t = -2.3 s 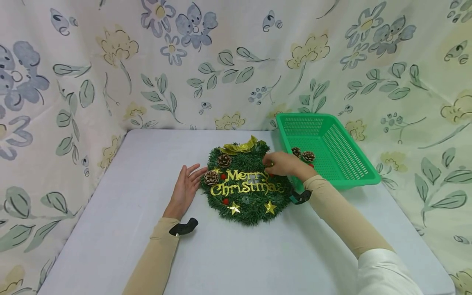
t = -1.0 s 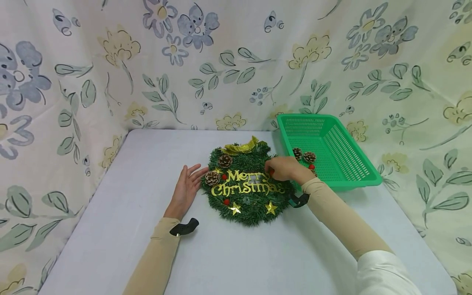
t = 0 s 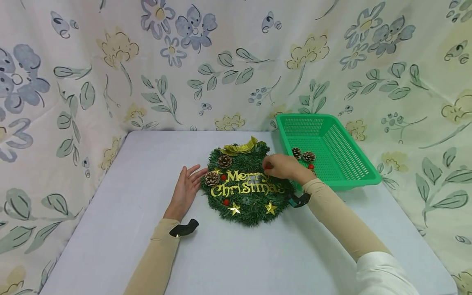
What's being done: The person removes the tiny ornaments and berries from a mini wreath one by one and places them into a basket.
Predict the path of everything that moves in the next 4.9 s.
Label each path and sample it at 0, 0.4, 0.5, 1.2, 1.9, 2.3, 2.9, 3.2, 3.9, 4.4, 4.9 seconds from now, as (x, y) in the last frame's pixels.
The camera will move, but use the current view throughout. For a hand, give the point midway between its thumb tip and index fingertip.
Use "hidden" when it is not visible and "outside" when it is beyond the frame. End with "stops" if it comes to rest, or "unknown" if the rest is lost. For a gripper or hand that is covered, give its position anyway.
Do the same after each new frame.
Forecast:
small red berry: (267, 167) (266, 165) (265, 165) (264, 162) (268, 158) (269, 155) (271, 153) (273, 151) (276, 148) (278, 146) (281, 144)
right hand: (264, 172) (262, 168) (262, 167) (262, 165) (265, 159) (266, 157) (268, 155) (270, 153) (273, 149) (276, 147) (279, 145)

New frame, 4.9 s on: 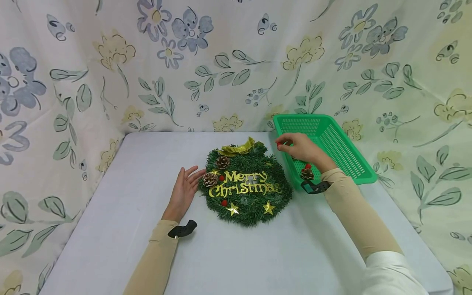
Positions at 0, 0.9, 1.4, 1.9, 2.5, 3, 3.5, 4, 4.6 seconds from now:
small red berry: (278, 144) (282, 142) (286, 141) (288, 139) (291, 139) (294, 140) (298, 140) (301, 141) (304, 143)
right hand: (276, 145) (280, 143) (284, 140) (286, 139) (288, 139) (292, 139) (296, 139) (299, 140) (302, 142)

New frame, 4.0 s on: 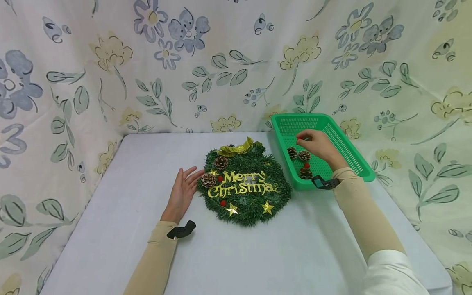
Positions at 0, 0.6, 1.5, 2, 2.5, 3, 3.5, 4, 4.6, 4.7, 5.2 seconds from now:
small red berry: (299, 140) (302, 142) (302, 143) (304, 144) (304, 146) (303, 149) stops
right hand: (297, 139) (300, 141) (300, 141) (302, 143) (302, 145) (301, 148) stops

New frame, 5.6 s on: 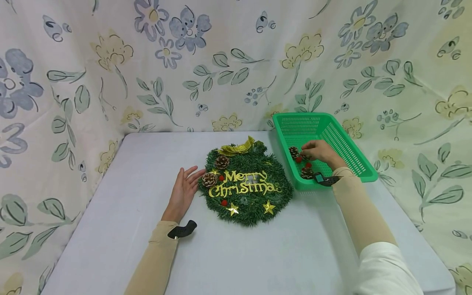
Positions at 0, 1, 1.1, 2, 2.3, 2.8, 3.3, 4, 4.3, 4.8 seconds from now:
right hand: (302, 150) (298, 141) (296, 140) (284, 137) (279, 138) (272, 140) (264, 143) (254, 148) (250, 151) (243, 157)

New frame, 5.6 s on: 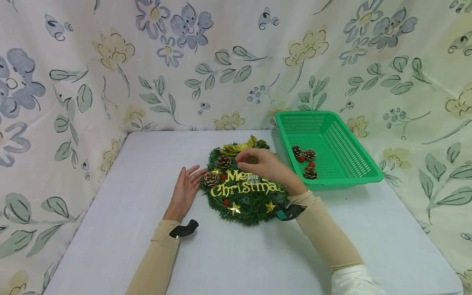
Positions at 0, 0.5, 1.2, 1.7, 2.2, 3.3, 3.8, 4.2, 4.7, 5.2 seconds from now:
right hand: (236, 165) (233, 169) (230, 175) (226, 180) (223, 186) (222, 194) (221, 197) (221, 199) (221, 203) (221, 204)

